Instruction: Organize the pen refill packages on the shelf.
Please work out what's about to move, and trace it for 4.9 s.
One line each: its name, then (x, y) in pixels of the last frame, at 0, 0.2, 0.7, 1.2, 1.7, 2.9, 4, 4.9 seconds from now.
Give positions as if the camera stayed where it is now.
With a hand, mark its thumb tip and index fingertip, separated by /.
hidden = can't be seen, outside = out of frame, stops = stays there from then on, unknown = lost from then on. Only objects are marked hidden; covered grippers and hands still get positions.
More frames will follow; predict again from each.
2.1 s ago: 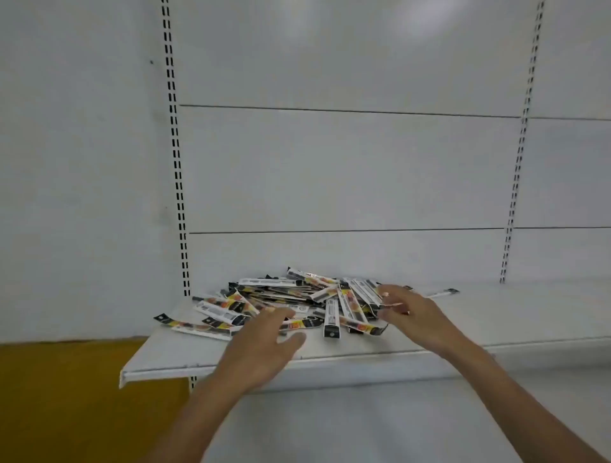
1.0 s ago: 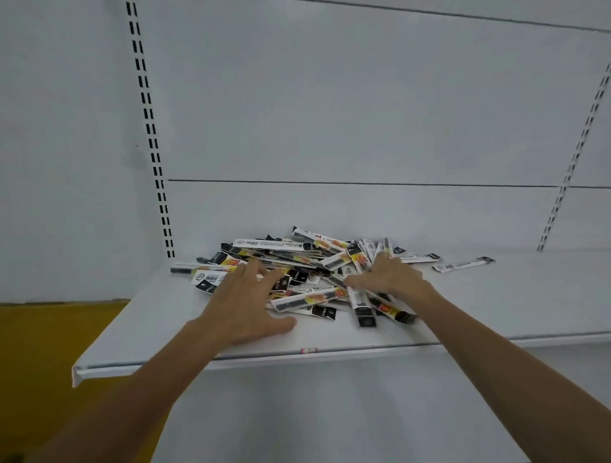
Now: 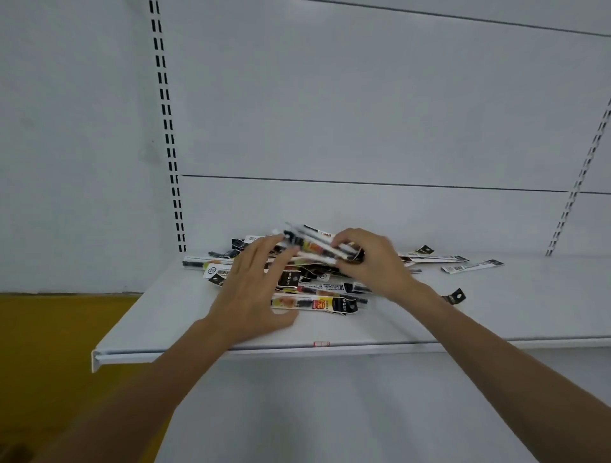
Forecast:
left hand: (298, 307)/(294, 250) (304, 309)/(303, 249) (325, 309)/(316, 268) (327, 305)/(322, 243) (332, 304)/(317, 264) (341, 292)/(333, 248) (339, 286)/(315, 244) (221, 257)/(206, 254)
right hand: (336, 264)/(330, 247) (310, 303)/(299, 262) (377, 289)/(371, 284) (314, 252)/(314, 245) (321, 265)/(327, 253) (406, 249)/(433, 259) (406, 275)/(386, 248) (400, 231)/(405, 235)

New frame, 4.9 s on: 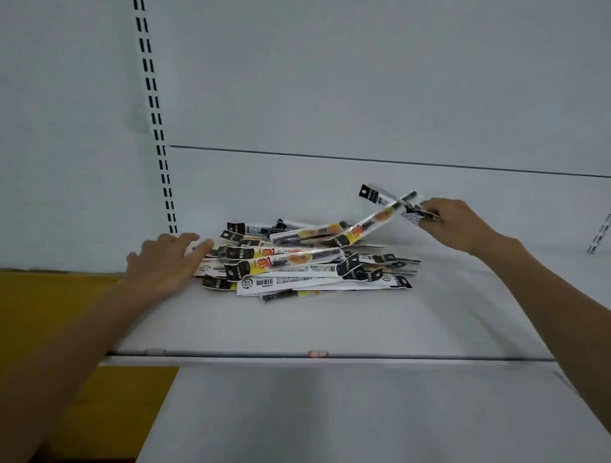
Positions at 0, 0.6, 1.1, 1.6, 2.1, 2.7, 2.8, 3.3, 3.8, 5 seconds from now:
pile of pen refill packages: (301, 263) (315, 265) (318, 264) (313, 262) (315, 261) (282, 263) (281, 264) (288, 258) (304, 263) (330, 265)
left hand: (211, 242)/(197, 237) (265, 235)/(237, 229) (331, 295)/(306, 204) (326, 293)/(299, 222) (343, 305)/(312, 220) (219, 200)/(202, 205) (199, 217)/(192, 228) (226, 204)/(235, 231) (218, 196)/(224, 210) (325, 315)/(327, 243)
right hand: (421, 219)/(426, 224) (387, 221)/(391, 224) (331, 225)/(331, 223) (331, 225)/(330, 186) (385, 232)/(379, 241) (306, 267)/(309, 220) (296, 292)/(291, 234) (280, 291)/(290, 227) (300, 242)/(310, 212) (399, 220)/(397, 234)

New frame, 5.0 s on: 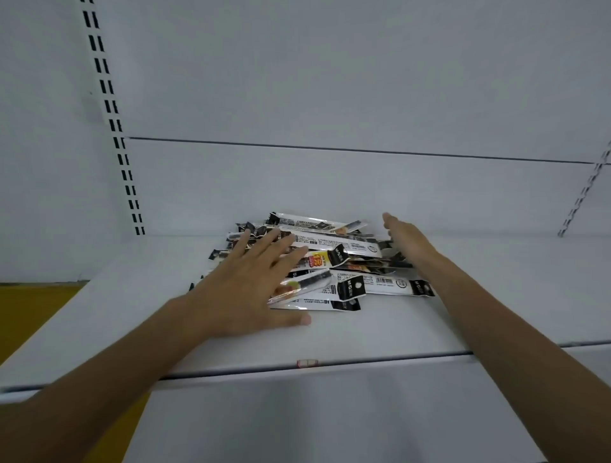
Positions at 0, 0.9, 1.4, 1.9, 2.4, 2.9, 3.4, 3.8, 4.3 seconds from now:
pile of pen refill packages: (313, 263) (305, 260) (303, 259) (296, 265) (294, 269) stops
left hand: (312, 319)/(309, 240) (315, 290)/(287, 245) (322, 296)/(312, 222) (238, 193)/(234, 212) (247, 222)/(238, 225) (265, 239)/(256, 228) (233, 200)/(234, 211) (289, 310)/(271, 224) (306, 320)/(298, 244)
right hand: (382, 211)/(380, 226) (343, 214)/(350, 222) (355, 196)/(356, 213) (346, 212)/(351, 236) (341, 228)/(339, 222) (344, 219)/(345, 224) (353, 212)/(349, 227) (384, 226)/(381, 233) (390, 226)/(385, 231)

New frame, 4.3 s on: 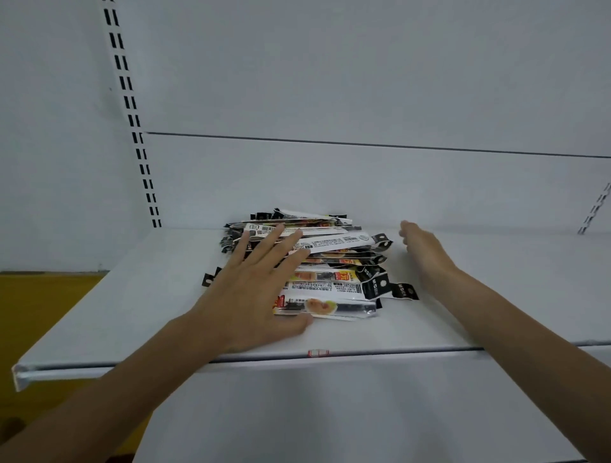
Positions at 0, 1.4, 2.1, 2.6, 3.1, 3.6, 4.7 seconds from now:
bunch of yellow-and-black pen refill packages: hidden hidden hidden hidden hidden (328, 251) (347, 266)
left hand: (317, 312)/(310, 237) (308, 285)/(295, 221) (309, 285)/(296, 226) (315, 294)/(299, 228) (307, 304)/(306, 282) (299, 306)/(308, 290) (263, 291)/(270, 285)
right hand: (402, 221)/(397, 226) (313, 212)/(314, 221) (304, 215)/(304, 226) (300, 221)/(292, 219) (328, 268)/(328, 256) (347, 253)/(349, 252) (335, 295)/(352, 282)

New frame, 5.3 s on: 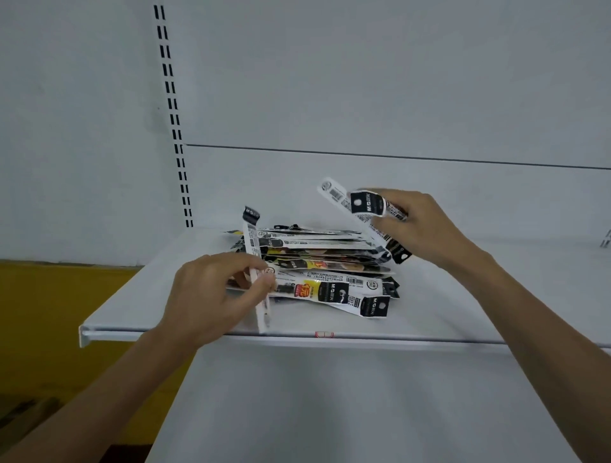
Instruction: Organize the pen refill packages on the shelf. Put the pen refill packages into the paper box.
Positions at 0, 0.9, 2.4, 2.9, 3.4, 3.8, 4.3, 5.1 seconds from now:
bunch of yellow-and-black pen refill packages: (366, 218) (353, 246) (382, 230) (404, 217) (551, 216) outside outside outside
bunch of white-and-black pen refill packages: (257, 270) (304, 278) (289, 209) (265, 209) (469, 235) outside outside outside
left hand: (273, 269)/(274, 272) (310, 287)/(314, 264) (296, 210)/(290, 217) (273, 229)/(279, 223) (471, 238)/(460, 242) outside outside outside
right hand: (375, 221)/(355, 209) (343, 268)/(339, 263) (383, 235)/(381, 241) (394, 207)/(384, 212) (560, 227)/(535, 223) outside outside outside

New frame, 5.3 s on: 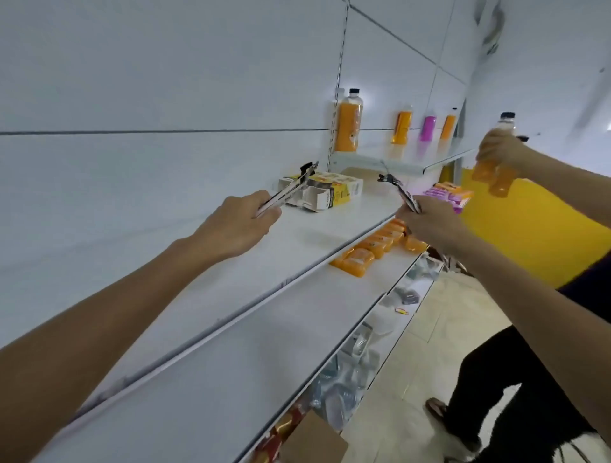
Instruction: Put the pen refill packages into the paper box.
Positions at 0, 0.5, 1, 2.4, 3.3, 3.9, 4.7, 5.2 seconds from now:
bunch of yellow-and-black pen refill packages: (407, 196) (356, 172) (326, 174) (367, 152) (393, 70) hidden hidden hidden
bunch of white-and-black pen refill packages: (281, 197) (299, 166) (293, 159) (355, 130) (332, 125) (322, 126) (389, 76) (368, 108)
open yellow-and-white paper box: (334, 192) (334, 192) (327, 199) (334, 177) (334, 170) (325, 172) (333, 168) (335, 172)
left hand: (278, 206)/(272, 219) (298, 173)/(290, 183) (292, 164)/(287, 175) (363, 131)/(357, 145) (358, 137)/(333, 121) (345, 132)/(325, 123) (351, 141)/(348, 135) (360, 146)/(339, 124)
right hand: (400, 211)/(403, 224) (352, 181)/(352, 183) (332, 191)/(324, 180) (354, 170)/(343, 146) (375, 68)/(372, 82) (352, 86)/(353, 91) (384, 64)/(390, 70) (366, 103)/(357, 94)

